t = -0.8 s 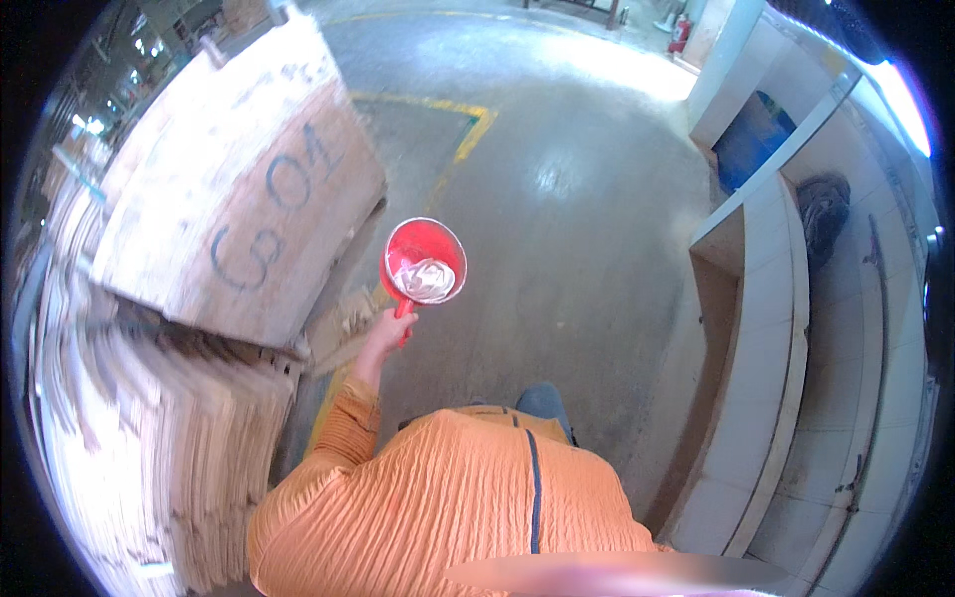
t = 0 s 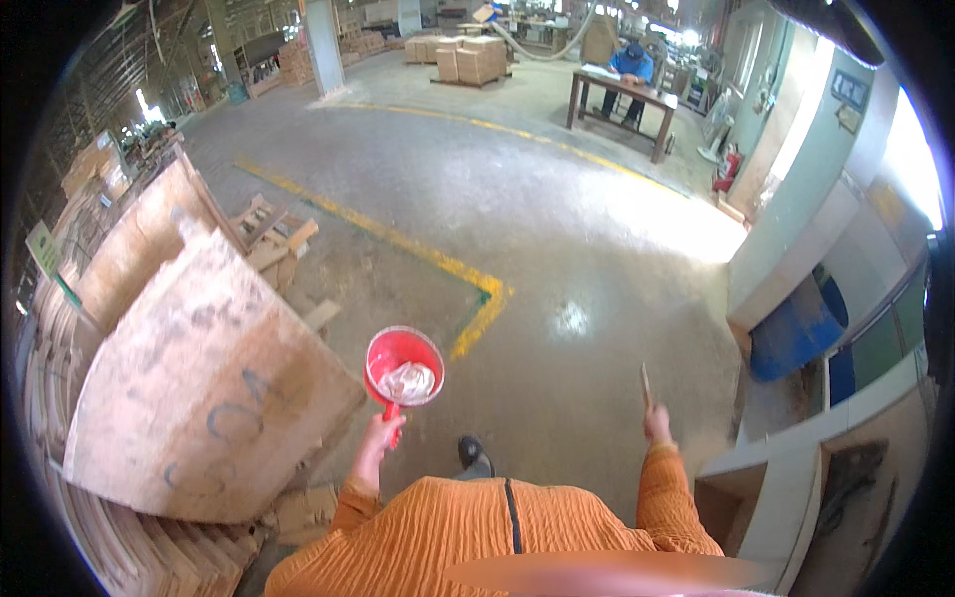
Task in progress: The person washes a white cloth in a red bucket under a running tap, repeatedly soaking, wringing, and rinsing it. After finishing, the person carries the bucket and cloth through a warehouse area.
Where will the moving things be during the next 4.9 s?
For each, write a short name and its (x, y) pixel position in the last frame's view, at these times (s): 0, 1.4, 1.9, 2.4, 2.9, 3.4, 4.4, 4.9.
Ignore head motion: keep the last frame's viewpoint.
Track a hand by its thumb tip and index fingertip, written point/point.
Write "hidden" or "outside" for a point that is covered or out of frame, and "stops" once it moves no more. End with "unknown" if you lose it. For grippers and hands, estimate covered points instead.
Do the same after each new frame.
red bucket with handle: (404, 369) (384, 121) (387, 97) (383, 83) (386, 72) (378, 73) (361, 85) (360, 72)
white cloth: (406, 382) (387, 125) (392, 99) (385, 85) (390, 74) (380, 75) (368, 73) (363, 73)
thin knife-like tool: (648, 390) hidden (497, 123) hidden hidden hidden (418, 70) (409, 63)
left hand: (408, 414)/(404, 419) (387, 134)/(386, 139) (391, 107)/(392, 111) (386, 89)/(386, 93) (391, 77)/(390, 80) (379, 78)/(378, 81) (367, 86)/(366, 86) (364, 74)/(363, 75)
right hand: (653, 410)/(651, 416) (547, 224)/(548, 227) (498, 126)/(500, 129) (483, 131)/(483, 132) (467, 98)/(467, 99) (451, 97)/(452, 98) (419, 70)/(421, 73) (414, 79)/(415, 81)

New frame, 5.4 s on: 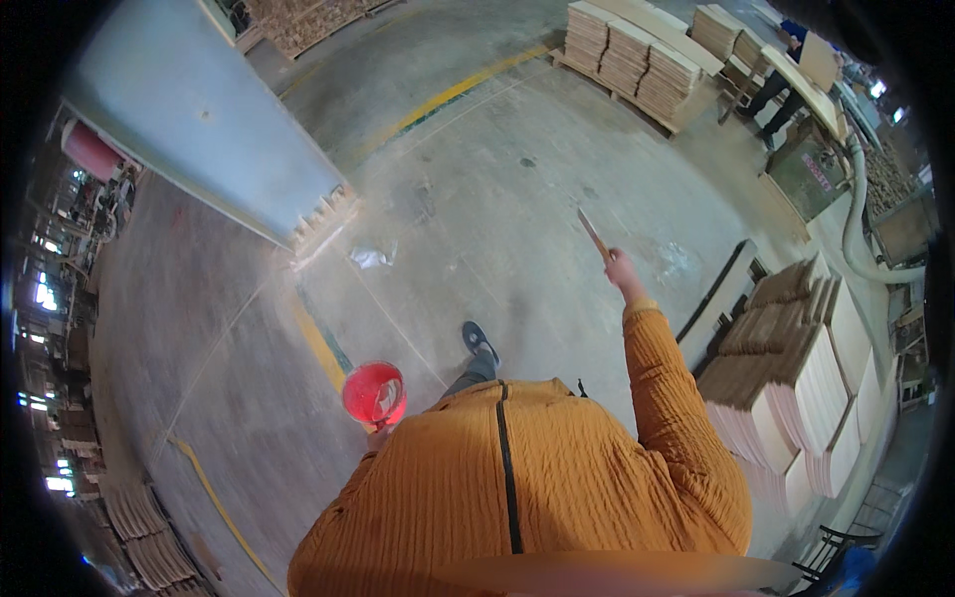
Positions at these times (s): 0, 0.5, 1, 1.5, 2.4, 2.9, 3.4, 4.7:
red bucket with handle: (375, 396) (365, 187) (397, 120) (404, 56) (453, 3) outside outside outside
white cloth: (388, 397) (376, 192) (406, 120) (412, 58) (459, 6) outside outside outside
thin knife-like tool: (595, 239) (586, 130) (575, 66) (563, 121) (559, 12) outside outside outside
left hand: (393, 414)/(388, 426) (378, 213)/(373, 223) (415, 129)/(411, 135) (420, 63)/(416, 66) (459, 5)/(456, 6) outside outside outside
right hand: (606, 259)/(607, 256) (583, 337)/(584, 344) (587, 73)/(589, 75) (565, 122)/(567, 127) (558, 11)/(560, 16) (567, 13)/(568, 16) outside outside

